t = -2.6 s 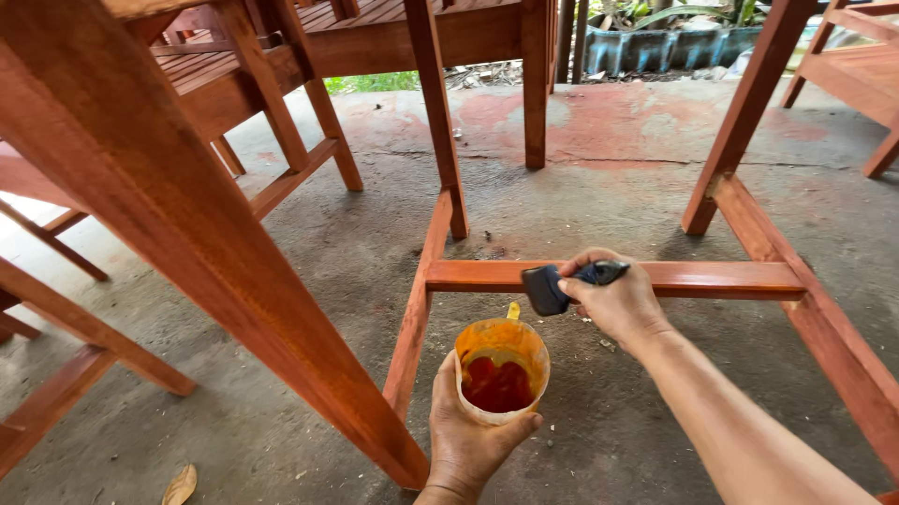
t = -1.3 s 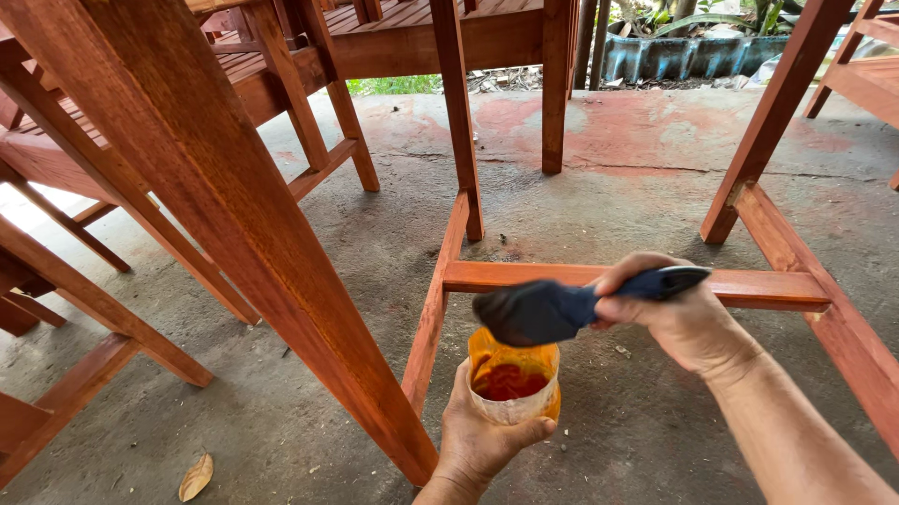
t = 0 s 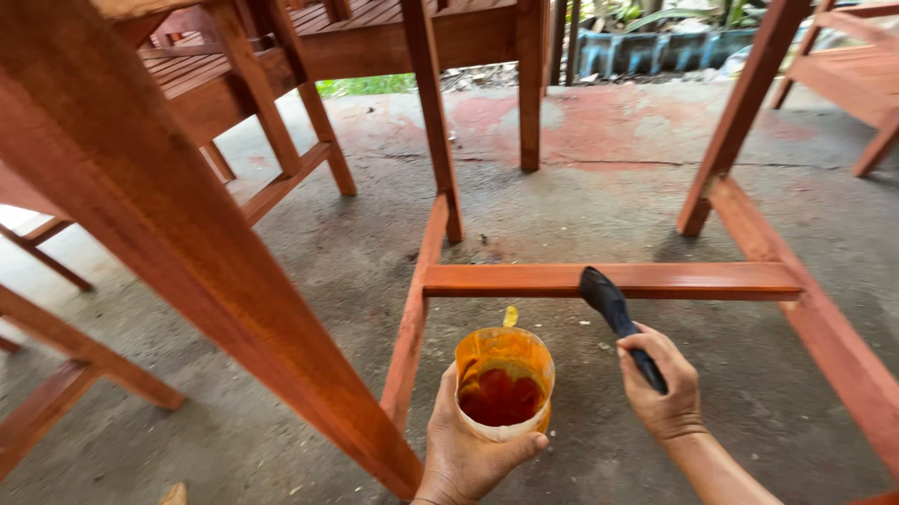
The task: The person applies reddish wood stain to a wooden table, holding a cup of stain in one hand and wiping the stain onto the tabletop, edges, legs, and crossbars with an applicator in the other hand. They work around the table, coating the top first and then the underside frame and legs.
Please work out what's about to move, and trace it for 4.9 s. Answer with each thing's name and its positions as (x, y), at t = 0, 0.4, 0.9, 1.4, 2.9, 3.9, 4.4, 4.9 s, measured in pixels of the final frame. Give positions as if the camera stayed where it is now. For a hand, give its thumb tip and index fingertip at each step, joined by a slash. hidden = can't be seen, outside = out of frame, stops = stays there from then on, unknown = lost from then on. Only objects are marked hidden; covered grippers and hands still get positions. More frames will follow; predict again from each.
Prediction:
orange-stained plastic cup: (504, 383) (517, 363) (504, 363) (488, 370) (500, 382) (476, 436) (458, 434) (459, 431)
dark blue-black paintbrush: (621, 324) (796, 343) (706, 337) (734, 327) (652, 281) (484, 319) (468, 358) (461, 324)
left hand: (546, 439)/(484, 357) (564, 417)/(499, 338) (550, 411)/(490, 344) (537, 416)/(474, 347) (547, 436)/(481, 356) (518, 489)/(455, 398) (502, 489)/(453, 396) (501, 482)/(447, 387)
right hand: (623, 350)/(627, 339) (766, 351)/(784, 355) (682, 352)/(697, 348) (703, 332)/(719, 331) (658, 278)/(659, 269) (481, 327)/(480, 320) (477, 367)/(479, 358) (451, 317)/(459, 307)

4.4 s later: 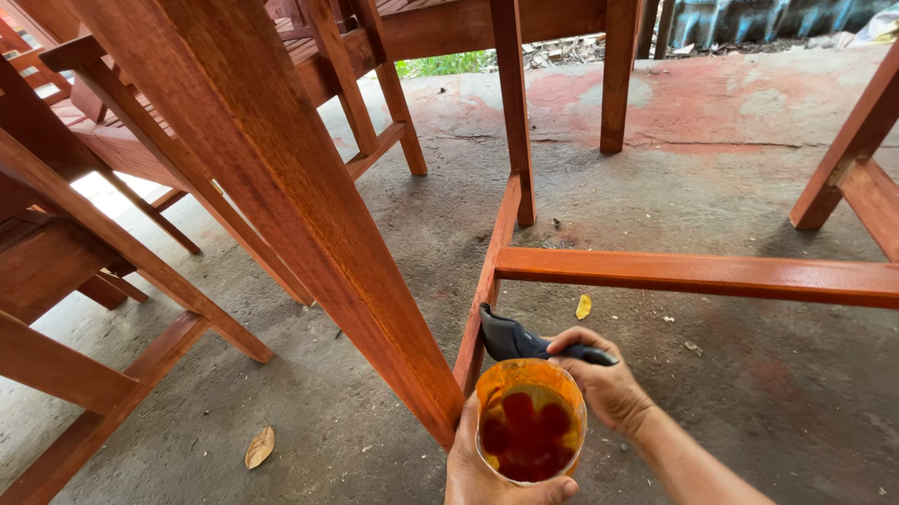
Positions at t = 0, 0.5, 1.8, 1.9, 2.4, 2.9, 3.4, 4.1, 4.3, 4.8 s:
orange-stained plastic cup: (530, 421) (530, 418) (544, 432) (539, 432) (570, 416) (549, 405) (538, 447) (560, 480) (550, 480) (553, 488)
dark blue-black paintbrush: (539, 345) (532, 310) (544, 321) (544, 313) (526, 340) (544, 387) (561, 368) (552, 358) (544, 383) (532, 363)
left hand: (577, 483)/(524, 382) (575, 475)/(519, 372) (585, 491)/(524, 378) (578, 497)/(521, 386) (615, 483)/(545, 363) (599, 467)/(517, 367) outside/(512, 401) outside/(542, 421) outside/(533, 415) outside/(533, 416)
right hand: (548, 355)/(551, 346) (522, 302)/(531, 292) (541, 326)/(546, 317) (538, 321)/(542, 312) (543, 362)/(540, 342) (572, 407)/(539, 397) (557, 382)/(555, 363) (555, 371)/(558, 353) (546, 395)/(546, 373) (536, 368)/(533, 350)

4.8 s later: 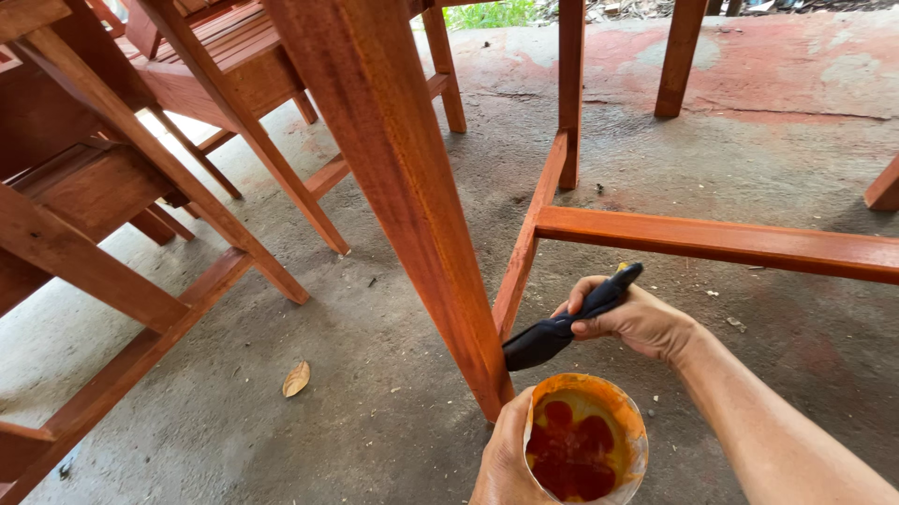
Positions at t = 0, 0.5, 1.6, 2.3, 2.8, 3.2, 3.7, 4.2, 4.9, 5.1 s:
orange-stained plastic cup: (586, 439) (581, 429) (582, 408) (606, 409) (614, 412) (609, 413) (588, 405) (580, 407) (592, 373) (583, 365)
dark blue-black paintbrush: (569, 323) (580, 300) (588, 275) (576, 310) (576, 311) (540, 288) (557, 223) (595, 264) (515, 340) (644, 333)
left hand: (632, 485)/(569, 371) (624, 480)/(564, 365) (625, 466)/(570, 358) (636, 473)/(582, 354) (646, 481)/(588, 355) (648, 455)/(582, 362) (630, 457)/(575, 354) (613, 460)/(563, 354) (624, 445)/(549, 326) (622, 431)/(547, 326)
right hand: (572, 328)/(570, 311) (575, 296)/(587, 283) (582, 265)/(593, 258) (563, 317)/(570, 302) (577, 318)/(576, 302) (527, 294)/(525, 279) (541, 243)/(533, 227) (581, 259)/(587, 249) (587, 347)/(560, 343) (596, 349)/(591, 339)

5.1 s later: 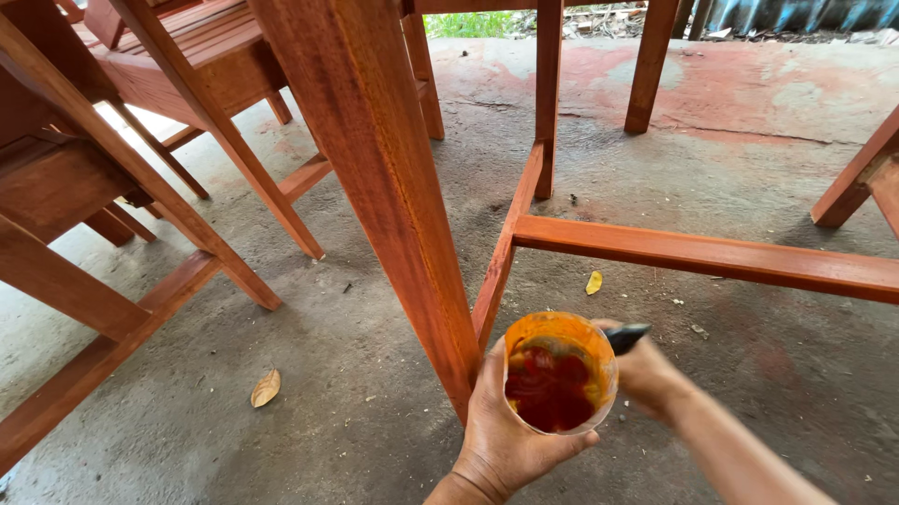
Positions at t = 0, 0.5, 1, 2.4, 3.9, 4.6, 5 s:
orange-stained plastic cup: (559, 373) (596, 364) (601, 326) (665, 315) (725, 350) (702, 329) (701, 332)
dark blue-black paintbrush: (615, 341) (652, 341) (672, 334) outside outside (898, 353) (858, 338)
left hand: (596, 438)/(525, 335) (626, 426)/(551, 322) (648, 385)/(593, 298) (714, 389)/(641, 281) (782, 438)/(698, 306) (756, 405)/(670, 293) (758, 408)/(669, 299)
right hand: (570, 357)/(565, 347) (651, 369)/(640, 346) (682, 374)/(661, 358) outside outside (873, 388)/(860, 370) (856, 378)/(832, 368)

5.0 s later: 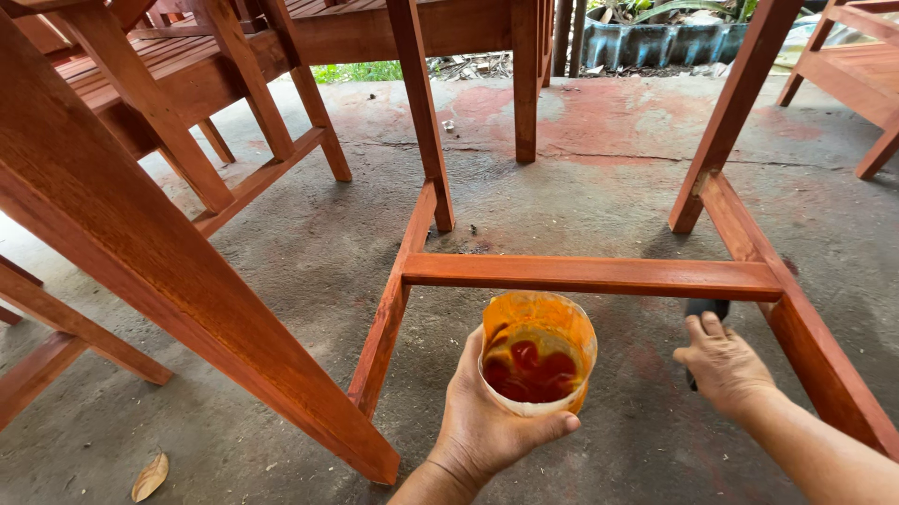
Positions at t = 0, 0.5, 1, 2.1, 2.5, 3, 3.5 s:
orange-stained plastic cup: (537, 353) (535, 358) (534, 360) (554, 361) (587, 363) (579, 363) (585, 368)
dark blue-black paintbrush: (701, 331) (738, 329) (752, 332) (765, 327) (742, 407) (797, 419) (785, 427)
left hand: (577, 418)/(516, 324) (575, 429)/(517, 325) (573, 434)/(517, 332) (597, 440)/(538, 330) (633, 455)/(568, 322) (625, 456)/(559, 329) (635, 457)/(565, 331)
right hand: (704, 366)/(687, 360) (729, 361)/(726, 356) (718, 364)/(716, 355) (724, 359)/(728, 349) (735, 417)/(741, 420) (766, 403)/(784, 404) (767, 433)/(758, 420)

